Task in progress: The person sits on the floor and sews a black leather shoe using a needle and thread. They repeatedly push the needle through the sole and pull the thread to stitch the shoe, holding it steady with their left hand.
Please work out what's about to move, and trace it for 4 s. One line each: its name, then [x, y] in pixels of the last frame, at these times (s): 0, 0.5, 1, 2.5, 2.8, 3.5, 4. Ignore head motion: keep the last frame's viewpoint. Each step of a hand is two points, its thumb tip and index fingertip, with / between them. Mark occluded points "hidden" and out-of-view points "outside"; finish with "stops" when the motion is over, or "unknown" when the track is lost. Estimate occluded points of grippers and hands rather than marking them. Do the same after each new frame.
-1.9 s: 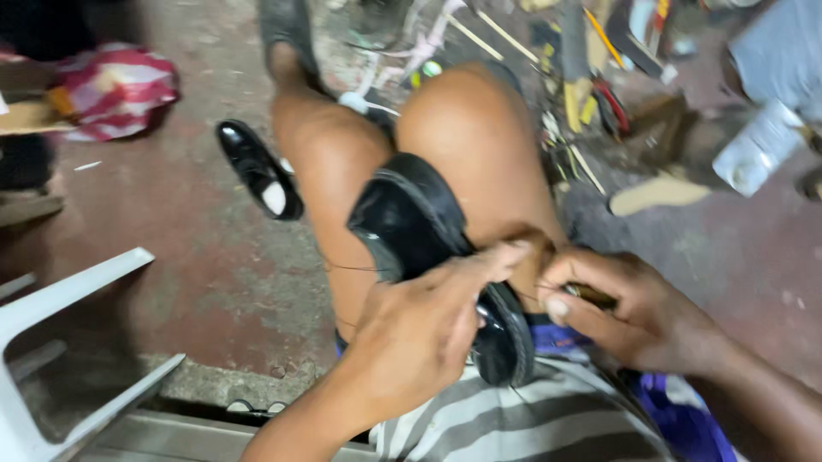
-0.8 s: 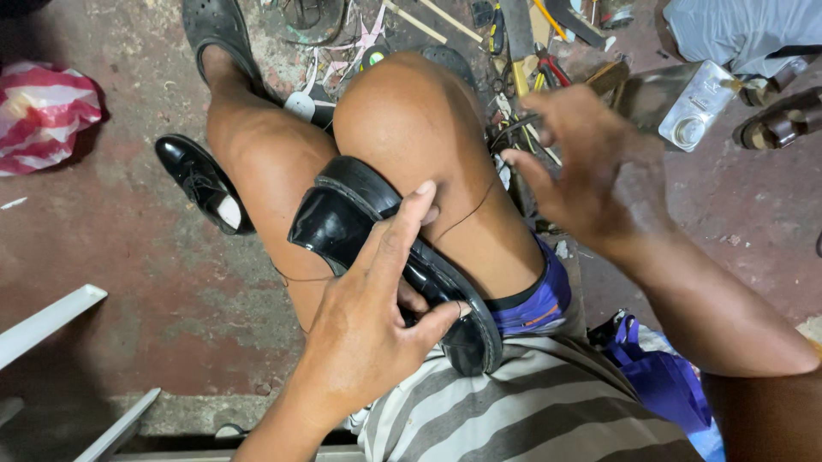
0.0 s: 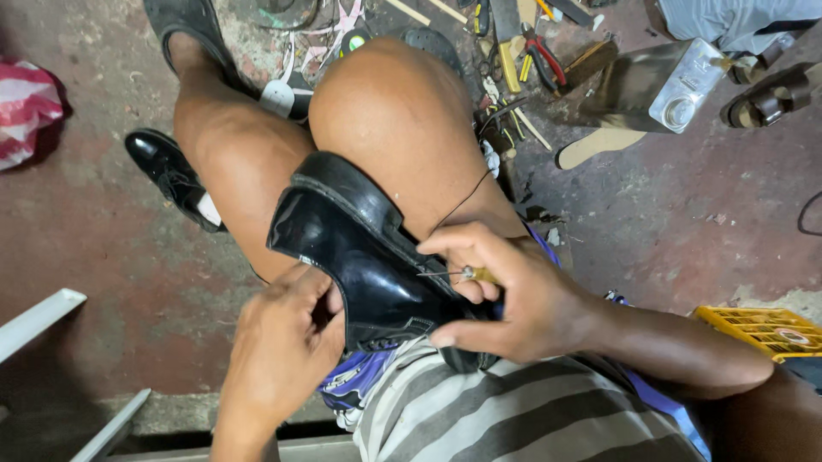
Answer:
black leather shoe: [375, 269] [377, 261] [383, 268] [388, 268] [384, 264] [376, 264] [380, 252]
wooden-handled stitching awl: [473, 273] [460, 262] [471, 258] [512, 238] [492, 237] [436, 272] [527, 199]
black thread: [460, 205] [479, 199] [487, 186] [468, 265] [432, 242] [255, 252] [464, 226]
left hand: [334, 298]/[325, 296] [215, 279]/[197, 293] [342, 297]/[342, 297] [349, 300]/[347, 301] [348, 282]/[339, 288] [362, 303]/[354, 300] [392, 285]/[368, 261]
right hand: [445, 333]/[432, 247] [417, 319]/[416, 240] [471, 286]/[440, 224] [489, 258]/[496, 266] [473, 250]/[484, 266] [400, 271]/[430, 279] [524, 188]/[502, 193]

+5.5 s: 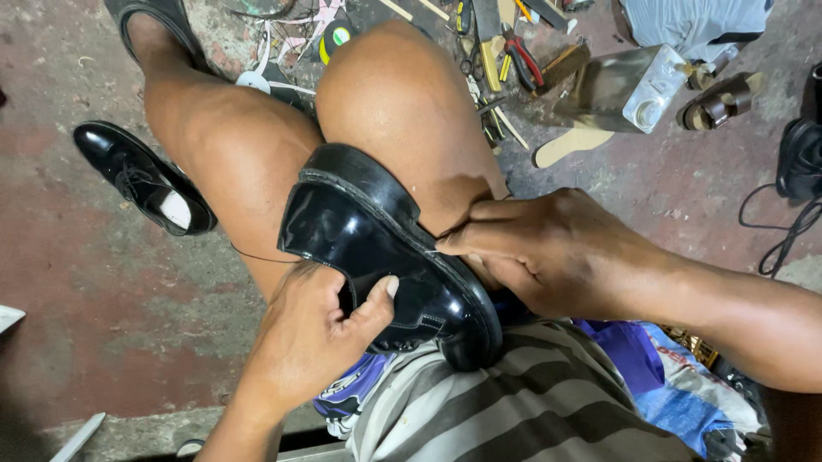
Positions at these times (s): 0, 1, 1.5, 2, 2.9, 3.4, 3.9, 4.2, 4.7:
black leather shoe: [388, 257] [384, 245] [382, 247] [383, 248] [384, 256] [380, 254] [388, 251] [388, 253] [422, 249]
wooden-handled stitching awl: [450, 246] [439, 250] [439, 248] [438, 246] [445, 251] [489, 234] [532, 218] [557, 208] [562, 244]
black thread: [254, 257] [267, 248] [274, 244] [365, 224] [504, 193] [495, 194] [477, 217] [466, 232] [514, 216]
left hand: [392, 287]/[348, 302] [400, 284]/[368, 282] [394, 287]/[374, 287] [322, 283]/[310, 262] [347, 282]/[342, 286] [354, 282]/[353, 284] [363, 275]/[354, 288] [355, 266]/[350, 262] [490, 285]/[498, 240]
right hand: [482, 258]/[451, 241] [464, 263]/[456, 251] [450, 271]/[427, 247] [455, 253]/[455, 245] [457, 262]/[455, 247] [468, 269]/[456, 250] [444, 264]/[500, 233] [508, 223]/[577, 204] [512, 257]/[559, 236]

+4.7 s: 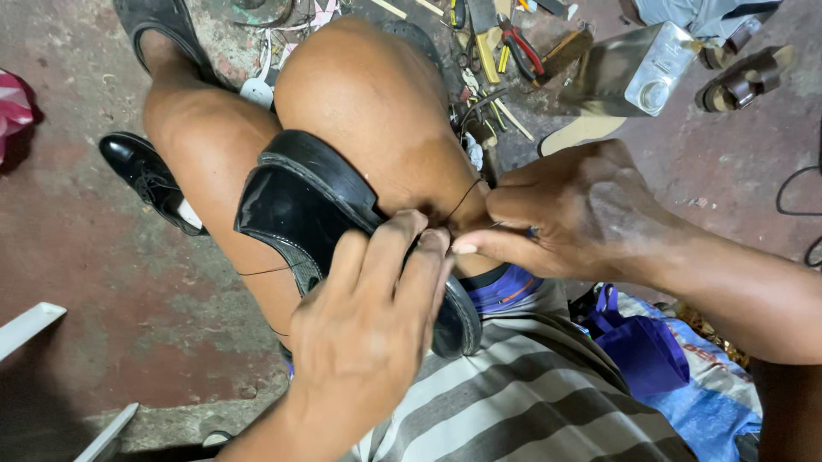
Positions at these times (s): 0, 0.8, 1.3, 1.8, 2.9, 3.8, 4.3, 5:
black leather shoe: [353, 244] [349, 245] [339, 246] [352, 241] [355, 258] stops
wooden-handled stitching awl: [520, 231] [471, 243] [479, 141] [432, 269] [450, 243] [435, 226] [401, 266] [433, 264]
black thread: [462, 205] [407, 257] [415, 187] [430, 167] [405, 196] [227, 256] [235, 261] [404, 184]
left hand: [430, 277]/[431, 231] [415, 277]/[405, 178] [430, 294]/[366, 157] [409, 282]/[389, 205] [323, 288]/[312, 284] [351, 285]/[337, 263] [356, 290]/[330, 305] [352, 276]/[336, 234]
right hand: [468, 248]/[518, 223] [440, 267]/[449, 254] [444, 149]/[447, 125] [455, 258]/[435, 225] [430, 296]/[408, 177] [403, 245]/[417, 254] [366, 263]/[382, 261] [487, 274]/[445, 250]

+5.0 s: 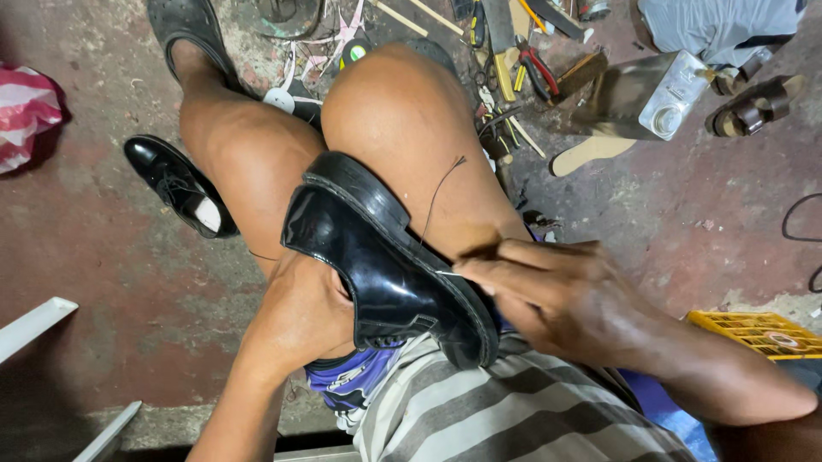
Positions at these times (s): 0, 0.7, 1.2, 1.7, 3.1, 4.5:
wooden-handled stitching awl: [457, 275] [449, 262] [443, 253] [444, 257] [455, 262] hidden
black thread: [433, 199] [441, 196] [441, 196] [441, 196] [410, 211] [427, 197]
left hand: [378, 282]/[365, 242] [362, 280]/[361, 270] [384, 273]/[366, 275] [393, 289]/[383, 271] [346, 296]/[333, 296] [364, 286]/[344, 288]
right hand: [507, 287]/[469, 262] [481, 309]/[446, 258] [478, 266]/[454, 254] [463, 260]/[458, 256] [445, 276]/[448, 261] [461, 281]/[441, 267]

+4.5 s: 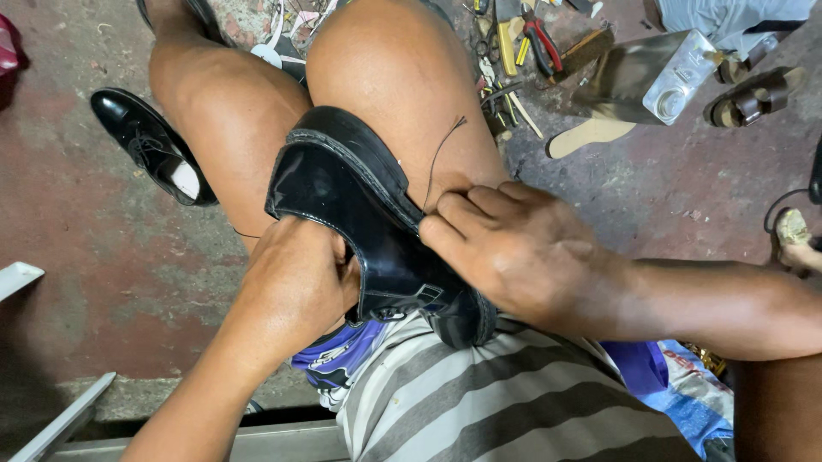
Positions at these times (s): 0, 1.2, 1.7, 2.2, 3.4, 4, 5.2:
black leather shoe: [381, 234] [375, 226] [410, 228] [415, 217] [402, 226] [408, 227] [400, 229]
wooden-handled stitching awl: hidden [543, 218] [527, 224] [512, 229] [510, 235] [457, 223] [480, 248]
black thread: [435, 160] [451, 218] [442, 234] [489, 217] [461, 246] [469, 267] [485, 251]
left hand: [360, 257]/[339, 258] [392, 294]/[374, 272] [423, 241]/[434, 219] [443, 240]/[470, 152] [453, 271]/[448, 182] [454, 282]/[419, 180] [468, 266]/[439, 172]
right hand: [467, 255]/[448, 237] [500, 233]/[541, 204] [467, 251]/[459, 203] [484, 250]/[484, 241] [478, 263]/[482, 256] [434, 250]/[435, 237] [475, 280]/[441, 196]

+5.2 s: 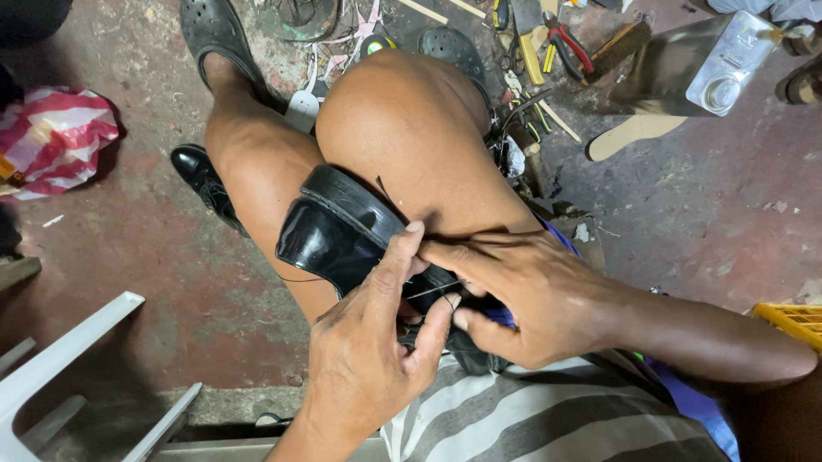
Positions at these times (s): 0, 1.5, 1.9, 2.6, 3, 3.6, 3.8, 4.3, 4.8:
black leather shoe: [388, 267] [381, 277] [383, 285] [389, 273] [397, 287] [420, 270] [420, 270] [414, 272] [402, 274]
wooden-handled stitching awl: [462, 284] [468, 277] [462, 268] [448, 248] [499, 275] [523, 253] [527, 254] [483, 260] [471, 248]
black thread: [447, 298] [271, 284] [325, 268] [435, 236] [288, 289] [325, 290] [311, 291] [456, 274] [313, 290]
left hand: [448, 303]/[407, 221] [355, 309]/[346, 300] [346, 304]/[355, 282] [341, 298]/[331, 306] [351, 319]/[344, 303] [232, 295]/[233, 330] [239, 295]/[231, 327] [365, 298]/[357, 300] [352, 284]/[335, 308]
right hand: [461, 314]/[420, 236] [437, 344]/[416, 227] [511, 277]/[468, 223] [459, 250]/[458, 241] [470, 279]/[473, 276] [513, 270]/[503, 257] [517, 270]/[502, 265] [471, 272]/[475, 277] [461, 261]/[474, 272]

